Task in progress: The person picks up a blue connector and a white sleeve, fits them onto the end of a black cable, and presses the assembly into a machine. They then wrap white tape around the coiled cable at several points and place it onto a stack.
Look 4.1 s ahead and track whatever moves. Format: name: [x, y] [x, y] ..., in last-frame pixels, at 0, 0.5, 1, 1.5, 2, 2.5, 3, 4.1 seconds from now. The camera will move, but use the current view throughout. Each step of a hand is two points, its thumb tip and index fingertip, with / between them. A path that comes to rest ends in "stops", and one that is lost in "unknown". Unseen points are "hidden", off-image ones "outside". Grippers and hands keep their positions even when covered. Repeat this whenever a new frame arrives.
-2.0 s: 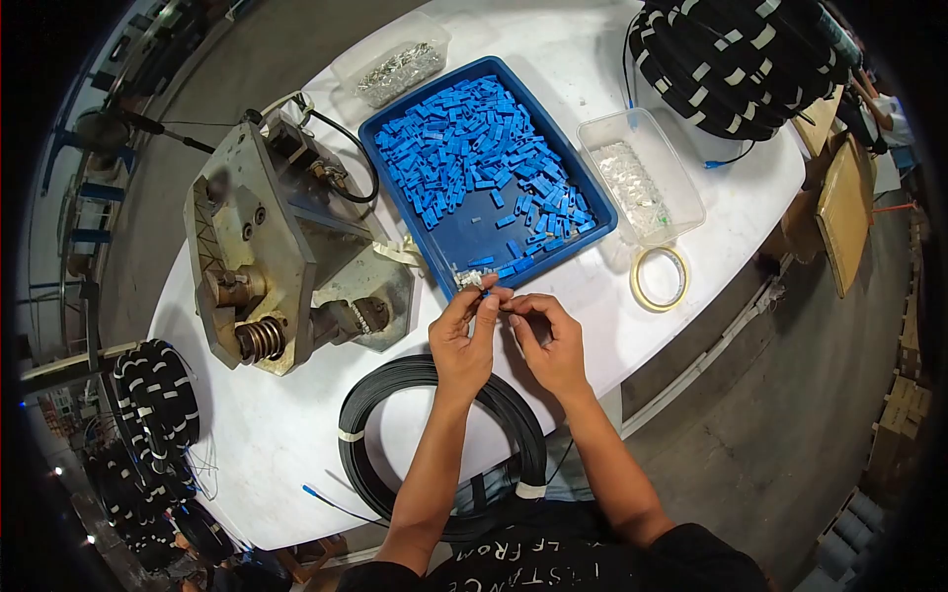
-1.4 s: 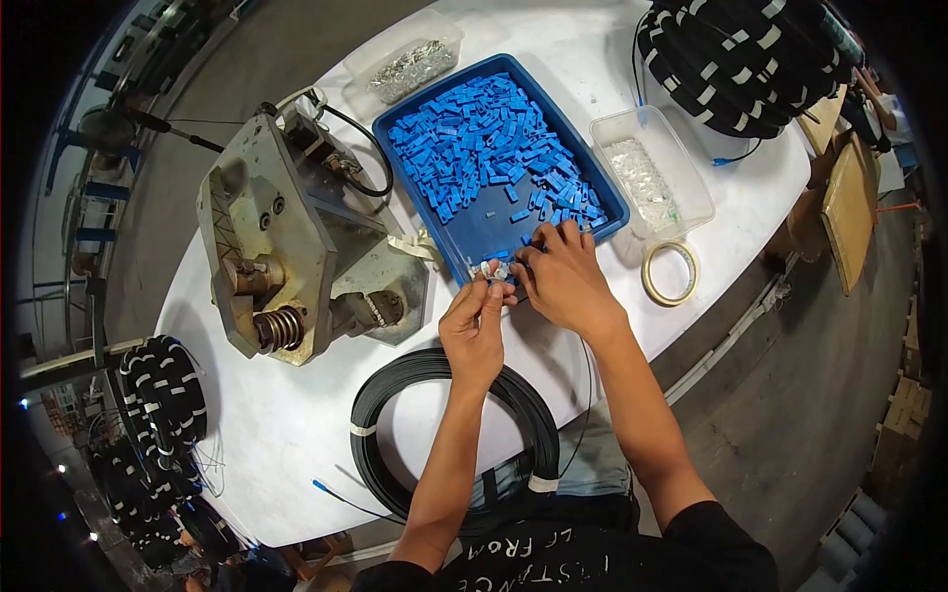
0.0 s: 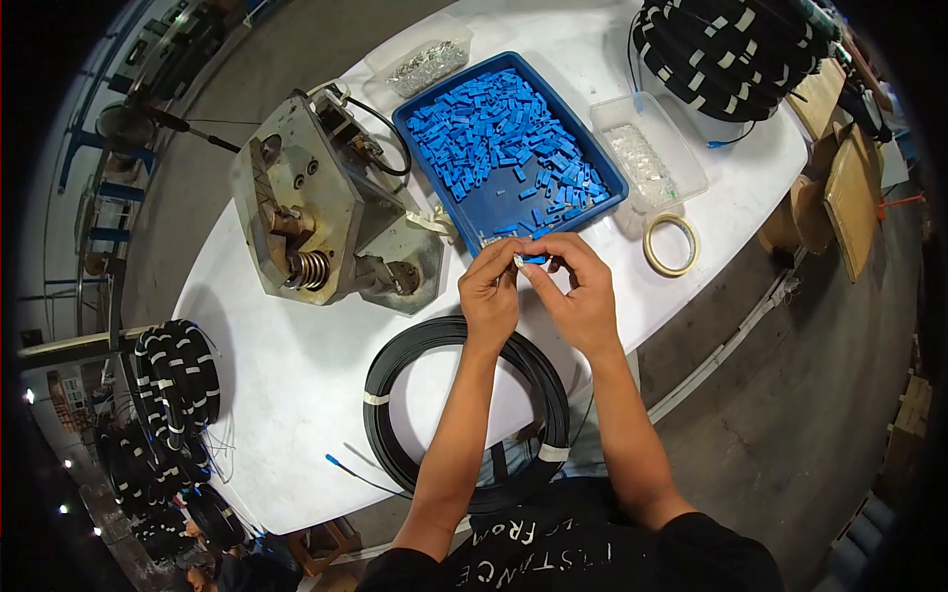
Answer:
blue connector housing: [535, 259] [536, 270] [539, 271] [534, 273] [543, 283] [535, 282] [550, 280] [566, 255]
left hand: [511, 264]/[522, 243] [513, 269]/[528, 249] [517, 268]/[530, 251] [520, 272]/[534, 252] [519, 270]/[534, 251] [525, 273]/[535, 255] [521, 267]/[535, 251] [548, 270]/[551, 259]
right hand: [530, 267]/[531, 246] [533, 283]/[538, 263] [537, 286]/[545, 256] [536, 286]/[546, 252] [536, 292]/[547, 271] [532, 291]/[545, 279] [540, 286]/[555, 279] [561, 265]/[563, 246]

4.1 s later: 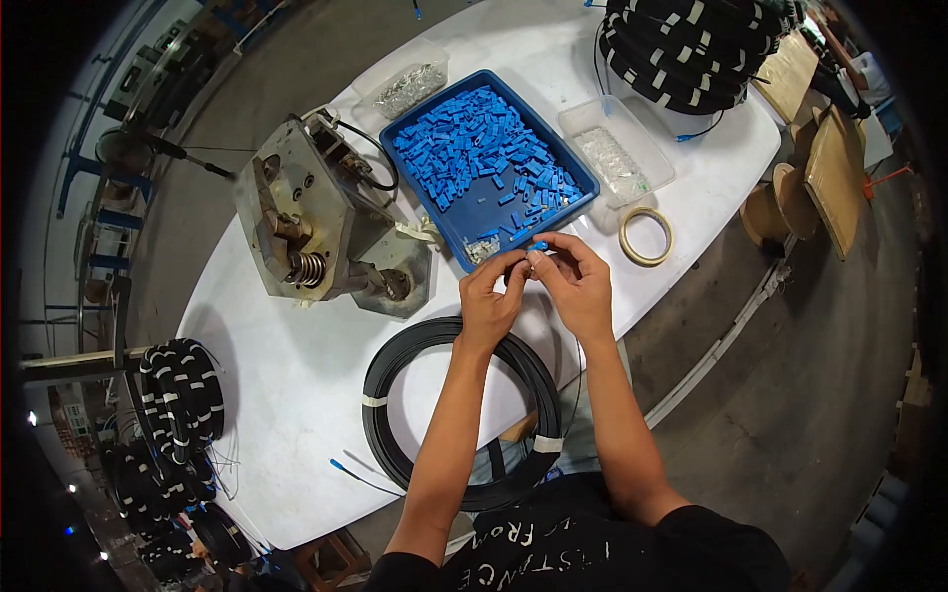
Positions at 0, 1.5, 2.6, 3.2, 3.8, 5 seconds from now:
left hand: [526, 264]/[527, 254] [536, 269]/[533, 259] [536, 268]/[529, 258] [528, 262]/[525, 260] [509, 251]/[515, 251] [540, 271]/[538, 261]
right hand: [535, 257]/[536, 239] [545, 254]/[546, 248] [563, 251]/[552, 246] [558, 254]/[549, 248] stops

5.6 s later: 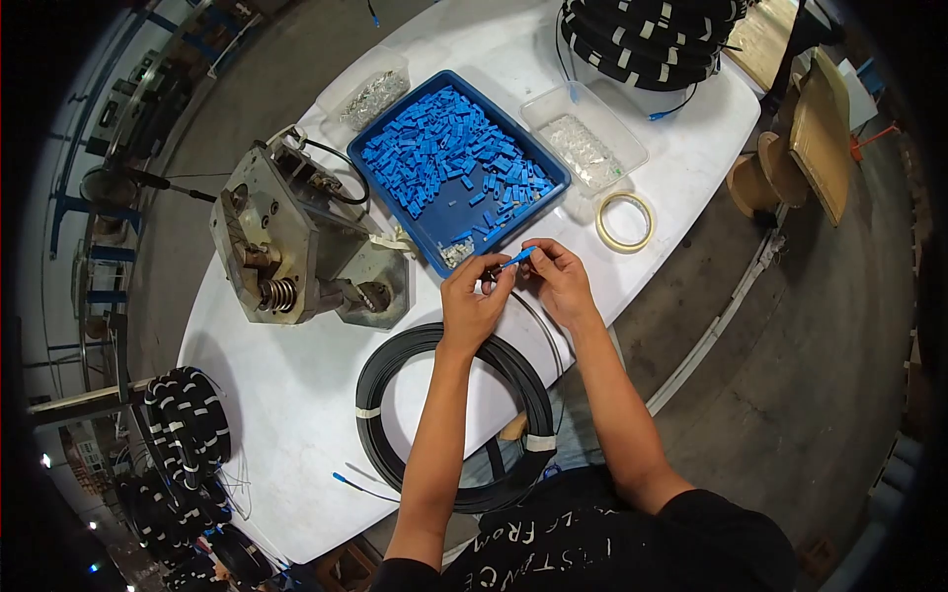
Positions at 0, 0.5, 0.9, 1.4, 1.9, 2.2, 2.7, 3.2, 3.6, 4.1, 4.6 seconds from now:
coiled black cable: [455, 417] [455, 417] [456, 415] [461, 416] [475, 397] [489, 356] [494, 313] [489, 320] [487, 323] [482, 327] [478, 344]
blue connector housing: [526, 253] [524, 256] [526, 255] [529, 255] [584, 224] [606, 201] [583, 200] [578, 199] [573, 200] [569, 194] [567, 196]
left hand: [513, 267]/[506, 259] [512, 269]/[507, 262] [514, 270]/[510, 263] [522, 268]/[519, 265] [578, 232]/[577, 213] [596, 218]/[596, 192] [583, 207]/[586, 196] [577, 205]/[580, 199] [573, 205]/[575, 199] [566, 200]/[562, 191] [562, 205]/[560, 197]
right hand: [534, 252]/[522, 245] [532, 253]/[520, 249] [533, 252]/[520, 250] [531, 252]/[520, 252] [591, 225]/[591, 220] [603, 199]/[612, 200] [618, 155]/[616, 142] [601, 170]/[598, 168] [605, 165]/[605, 161] [593, 168]/[585, 158] [590, 174]/[589, 158]

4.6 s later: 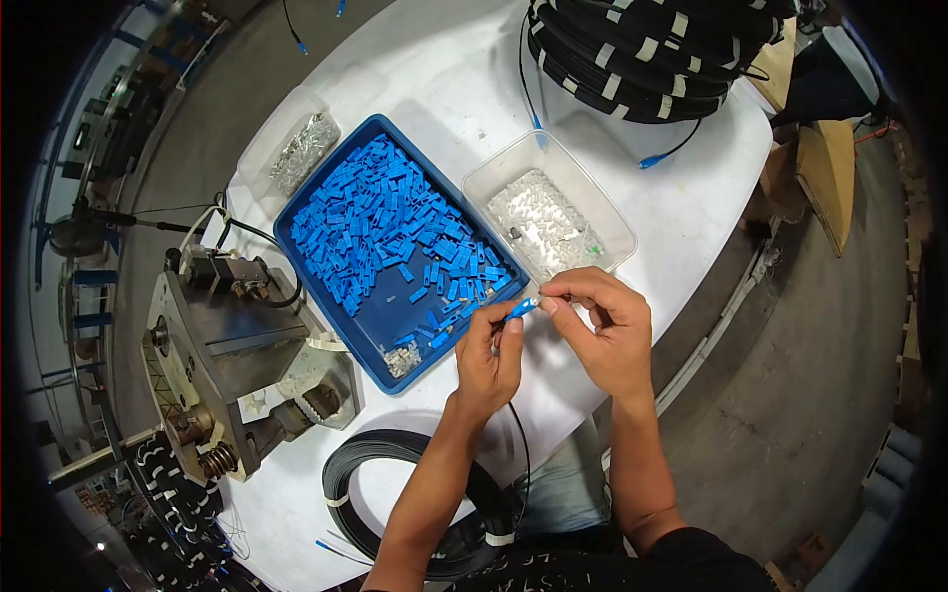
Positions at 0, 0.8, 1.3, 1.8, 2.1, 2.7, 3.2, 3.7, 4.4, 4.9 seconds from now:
coiled black cable: [416, 503] [418, 504] [416, 504] [417, 505] [417, 505] [417, 505] [414, 513] [422, 492] [425, 479] [424, 478]
blue connector housing: [523, 308] [526, 304] [526, 308] [522, 299] [522, 298] [518, 296] [444, 313] [321, 407] [303, 418] [299, 431]
small translucent white sleeve: [538, 300] [539, 298] [531, 297] [519, 293] [516, 293] [514, 296] [426, 330] [292, 450] hidden hidden
left hand: [515, 322]/[513, 308] [517, 322]/[516, 311] [523, 331]/[523, 319] [517, 337]/[511, 336] [515, 337]/[509, 333] [513, 336]/[505, 332] [417, 368]/[439, 351] [305, 462]/[310, 450] [328, 484]/[287, 470] [346, 483]/[297, 459]
right hand: [549, 305]/[548, 282] [553, 301]/[549, 288] [539, 310]/[539, 286] [512, 318]/[520, 282] [510, 318]/[518, 283] [508, 321]/[514, 291] [487, 402]/[492, 372] [429, 490]/[426, 448] [411, 453]/[396, 430] [405, 468]/[394, 428]

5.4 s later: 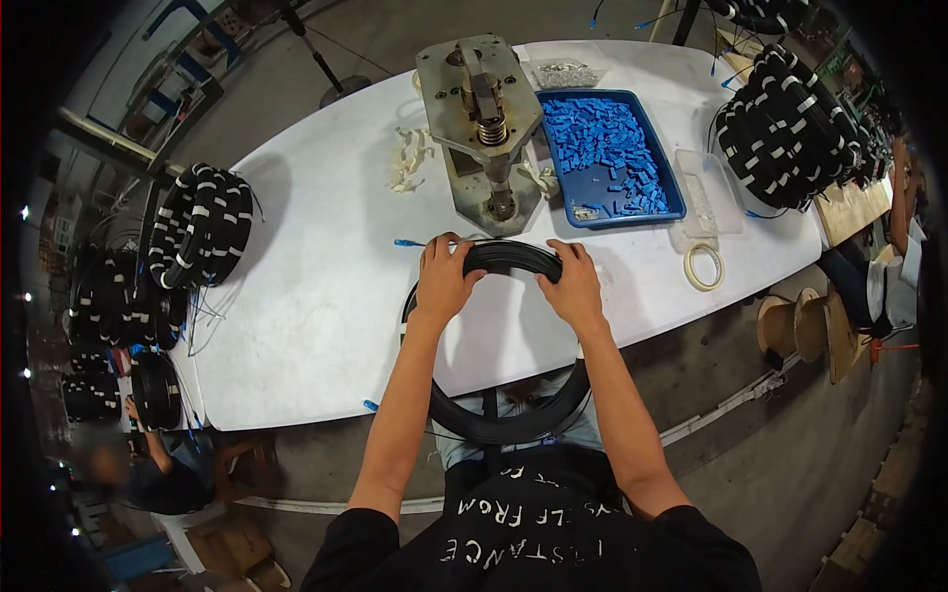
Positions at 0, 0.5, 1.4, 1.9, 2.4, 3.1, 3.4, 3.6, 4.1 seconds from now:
coiled black cable: [495, 342] [508, 337] stops
blue connector housing: [403, 243] [384, 267] stops
roll of white tape: [704, 266] [704, 266] [704, 266] [704, 266] [702, 268] [591, 256] [519, 282] [492, 310] [521, 312]
left hand: [480, 273]/[470, 242] [468, 282]/[460, 249] [425, 243]/[434, 238] [631, 265]/[629, 260] [678, 252]/[680, 250] [562, 252]/[557, 225] [483, 291]/[481, 283] [468, 312]/[466, 305] [498, 316]/[495, 305]
right hand: [543, 276]/[551, 245] [522, 262]/[520, 235] [596, 244]/[591, 245] [667, 281]/[666, 279] [692, 278]/[699, 272] [585, 288]/[593, 277] [510, 317]/[519, 305] [486, 328]/[498, 321] [511, 307]/[511, 290]

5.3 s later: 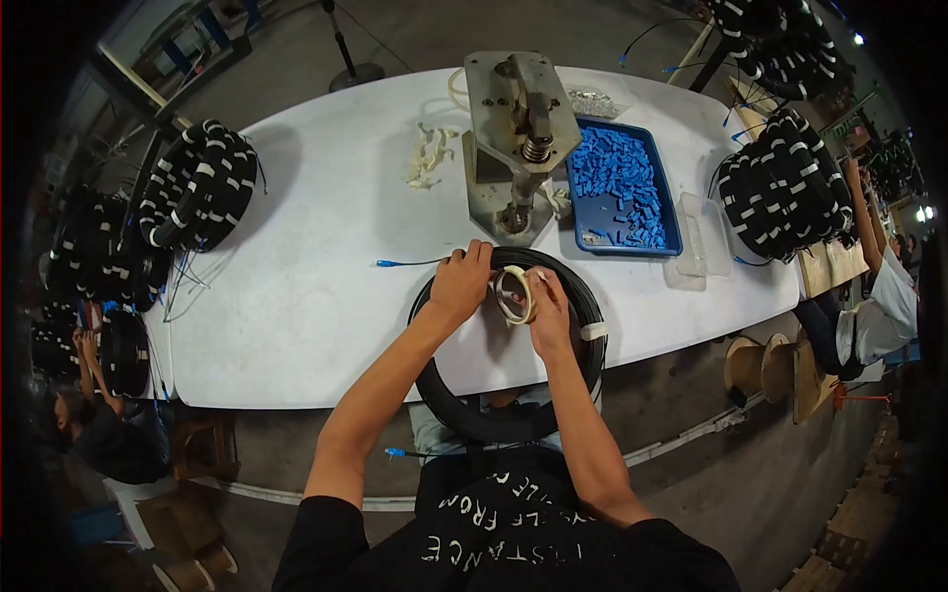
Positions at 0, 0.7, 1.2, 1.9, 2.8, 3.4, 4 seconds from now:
coiled black cable: [507, 345] [538, 265] [528, 260] [536, 266] [547, 267] [563, 273] [562, 276]
blue connector housing: [384, 263] [278, 231] [307, 242] [340, 246] [349, 239] [353, 252] [360, 248]
roll of white tape: [514, 295] [526, 311] [530, 319] [546, 289] [551, 265] [548, 214] [543, 167]
left hand: [491, 276]/[483, 255] [462, 268]/[494, 210] [486, 273]/[502, 209] [521, 238]/[530, 183] [585, 222]/[531, 171] [599, 247]/[560, 195] [600, 258]/[571, 199]
right hand: [533, 275]/[526, 271] [553, 314]/[550, 309] [553, 311]/[551, 301] [568, 256]/[556, 252] [555, 250]/[547, 237] [546, 236]/[560, 203] [555, 239]/[570, 216]

